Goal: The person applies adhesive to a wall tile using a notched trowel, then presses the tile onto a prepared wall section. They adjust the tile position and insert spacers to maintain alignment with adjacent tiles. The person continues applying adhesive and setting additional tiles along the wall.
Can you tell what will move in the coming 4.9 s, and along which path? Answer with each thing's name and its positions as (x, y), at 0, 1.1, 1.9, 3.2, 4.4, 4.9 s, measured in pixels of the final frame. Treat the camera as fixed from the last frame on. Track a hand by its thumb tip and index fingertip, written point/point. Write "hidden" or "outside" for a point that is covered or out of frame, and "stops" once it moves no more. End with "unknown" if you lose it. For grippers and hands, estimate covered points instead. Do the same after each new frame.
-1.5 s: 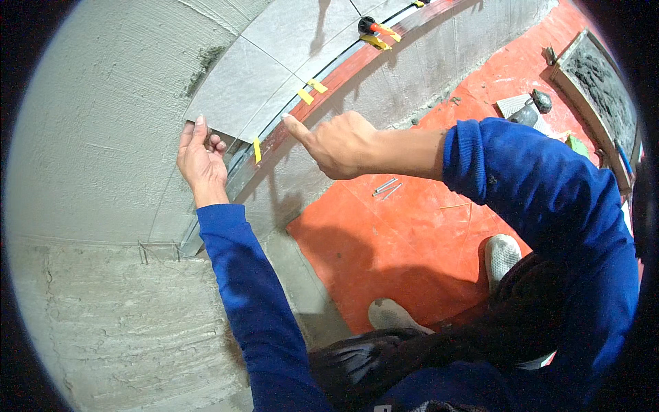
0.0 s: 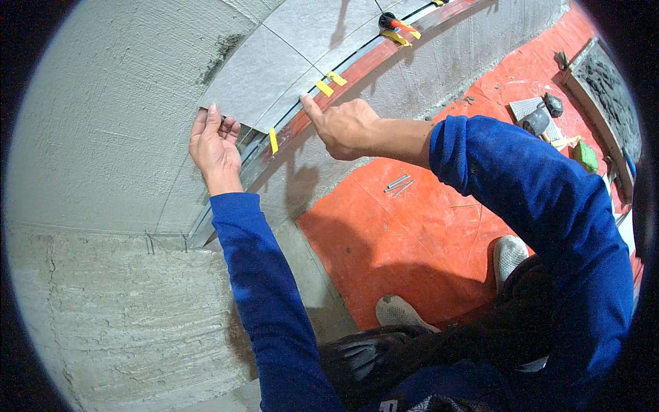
left hand: (214, 106)/(210, 106) (229, 99)/(222, 100) (151, 135)/(159, 138) (191, 126)/(170, 104) (190, 87)/(195, 93) (212, 101)/(191, 85)
right hand: (336, 139)/(311, 98) (345, 137)/(305, 93) (361, 151)/(330, 117) (385, 168)/(375, 153) (494, 143)/(482, 137) (452, 141)/(443, 123)

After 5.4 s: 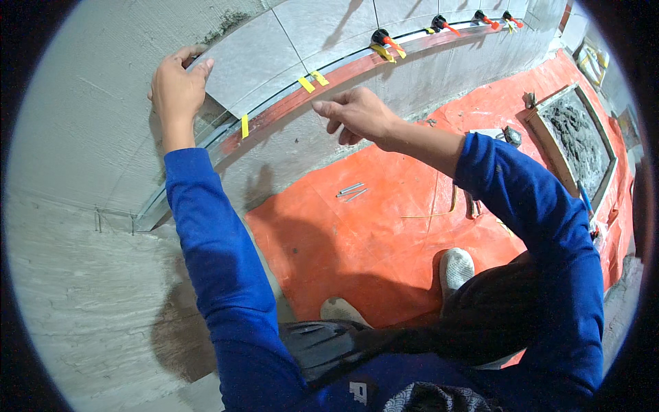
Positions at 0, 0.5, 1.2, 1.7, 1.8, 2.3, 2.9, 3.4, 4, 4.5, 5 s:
light grey wall tile: (253, 64) (256, 62) (259, 63) (261, 67) (262, 67) (262, 60) (265, 60) (265, 58) (247, 64) (257, 61) (264, 61)
left hand: (208, 59)/(201, 49) (205, 58)/(202, 50) (230, 50)/(220, 30) (248, 32)/(240, 21) (249, 30)/(242, 19) (250, 24)/(245, 16) (250, 22)/(246, 14) (250, 22)/(244, 14) (199, 86)/(190, 84) (217, 83)/(209, 85) (206, 74)/(209, 83)
right hand: (313, 108)/(324, 118) (305, 99)/(305, 107) (309, 134)/(315, 141) (324, 119)/(330, 127) (321, 104)/(330, 119) (308, 94)/(309, 103) (311, 98)/(312, 105) (307, 97)/(310, 103) (309, 96)/(310, 102) (315, 96)/(317, 101) (318, 93)/(320, 99)

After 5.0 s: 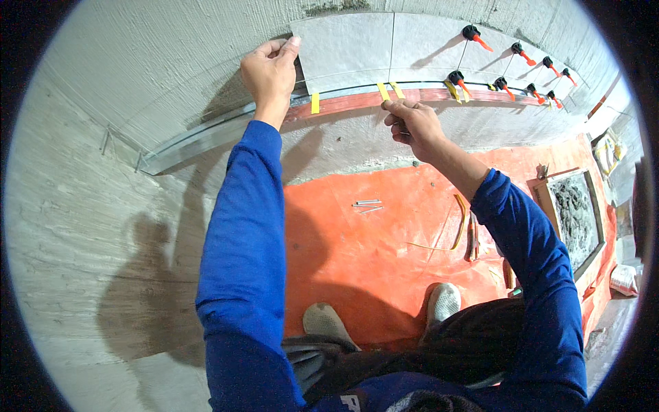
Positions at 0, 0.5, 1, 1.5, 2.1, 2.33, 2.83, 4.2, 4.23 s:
light grey wall tile: (345, 54) (346, 50) (339, 46) (338, 45) (347, 43) (350, 43) (362, 36) (356, 50) (356, 50)
left hand: (296, 38)/(290, 49) (310, 45)/(300, 43) (316, 38)/(304, 33) (321, 34)/(307, 31) (318, 34)/(308, 34) (321, 33)/(315, 33) (324, 37)/(316, 37) (333, 18)/outside (342, 17)/outside
right hand: (387, 103)/(384, 109) (402, 113)/(403, 118) (443, 91)/(447, 92) (500, 117)/(498, 117) (445, 20)/(435, 2) (435, 23)/(420, 4) (438, 29)/(419, 9) (397, 99)/(395, 115) (396, 99)/(393, 114)

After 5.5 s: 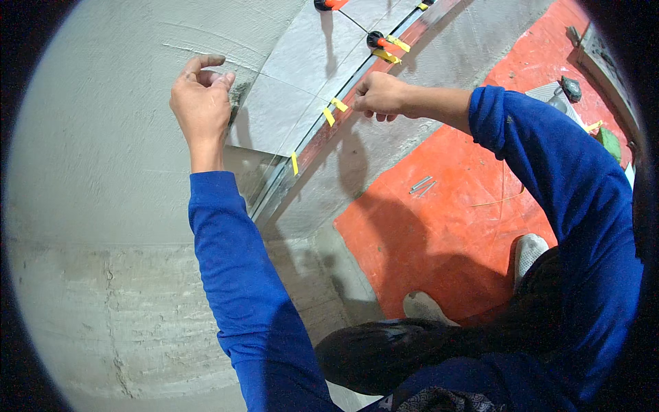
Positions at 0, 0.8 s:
left hand: (231, 75)/(225, 64) (231, 170)/(240, 174)
right hand: (354, 107)/(366, 112) (389, 106)/(412, 96)

